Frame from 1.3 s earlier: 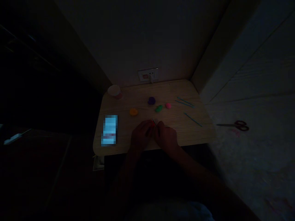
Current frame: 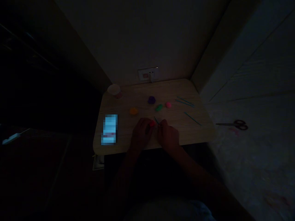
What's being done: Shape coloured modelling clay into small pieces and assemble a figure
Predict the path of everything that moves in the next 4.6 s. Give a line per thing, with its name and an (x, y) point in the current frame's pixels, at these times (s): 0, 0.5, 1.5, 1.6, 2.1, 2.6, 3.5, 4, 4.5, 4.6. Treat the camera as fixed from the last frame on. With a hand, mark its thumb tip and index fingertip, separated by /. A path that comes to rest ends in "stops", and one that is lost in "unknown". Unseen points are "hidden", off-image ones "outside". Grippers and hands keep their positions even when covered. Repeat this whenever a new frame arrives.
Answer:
left hand: (152, 126)/(153, 123) (152, 126)/(151, 123) (152, 126)/(152, 124) (152, 126)/(152, 124) (152, 127)/(155, 124) (152, 126)/(154, 124) (151, 128)/(154, 123) (150, 127)/(154, 123) (151, 127)/(149, 119) (151, 127)/(149, 119)
right hand: (159, 127)/(160, 126) (159, 125)/(159, 127) (159, 123)/(157, 128) (160, 121)/(158, 127) (156, 127)/(157, 129) (156, 128)/(155, 127) (154, 129)/(154, 131) stops

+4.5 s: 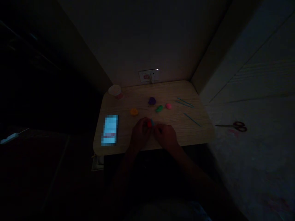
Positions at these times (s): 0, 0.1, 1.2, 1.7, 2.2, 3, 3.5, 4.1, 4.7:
left hand: (151, 127)/(149, 120) (151, 127)/(149, 120) (150, 126)/(149, 123) (150, 131)/(153, 122) (149, 135)/(152, 122) (150, 127)/(147, 121) (149, 127)/(147, 121) (150, 127)/(147, 121) (148, 125)/(145, 121)
right hand: (154, 127)/(154, 133) (154, 127)/(154, 132) (155, 126)/(156, 130) (154, 128)/(152, 129) (153, 130)/(149, 130) (158, 125)/(158, 130) (153, 124)/(153, 129) (155, 121)/(154, 127) (158, 122)/(156, 127)

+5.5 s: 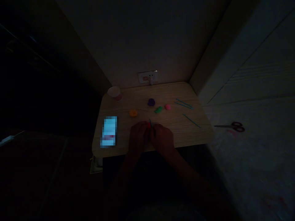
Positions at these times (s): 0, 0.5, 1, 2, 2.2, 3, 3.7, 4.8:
right hand: (152, 129)/(152, 132) (151, 130)/(151, 131) (153, 131)/(151, 131) (151, 131)/(150, 131) (151, 131)/(150, 131) (153, 127)/(151, 131) (152, 126)/(152, 131) (154, 123)/(157, 131)

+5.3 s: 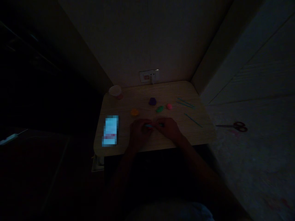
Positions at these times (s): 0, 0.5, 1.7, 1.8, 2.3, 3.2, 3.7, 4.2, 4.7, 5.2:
teal plastic clay knife: (151, 125) (155, 123) (152, 122) (153, 122) (152, 118) (153, 121) (152, 123) (153, 122) (152, 123) (155, 119)
right hand: (152, 123)/(156, 129) (156, 121)/(160, 128) (151, 116)/(160, 122) (151, 116)/(161, 122) (153, 113)/(159, 121) (156, 125)/(157, 126) (152, 127)/(153, 128) (154, 127)/(155, 127) (153, 128)/(154, 128) (159, 121)/(158, 124)

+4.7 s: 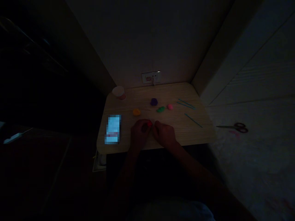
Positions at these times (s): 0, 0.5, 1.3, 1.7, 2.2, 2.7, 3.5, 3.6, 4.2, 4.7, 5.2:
right hand: (154, 127)/(155, 127) (160, 121)/(159, 124) (154, 126)/(155, 128) (154, 126)/(155, 128) (153, 127)/(155, 128) (155, 125)/(156, 127) stops

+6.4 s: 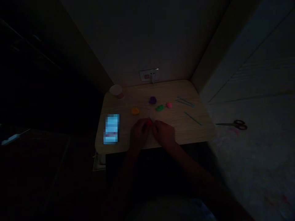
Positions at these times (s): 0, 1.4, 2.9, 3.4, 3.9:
teal plastic clay knife: (152, 121) (152, 123) (152, 121) (158, 116) (153, 120)
left hand: (150, 125)/(151, 121) (149, 125)/(150, 122) (150, 125)/(146, 119) stops
right hand: (154, 125)/(154, 128) (153, 127)/(153, 128) (156, 121)/(156, 127) (162, 118)/(159, 126) (156, 123)/(156, 126)

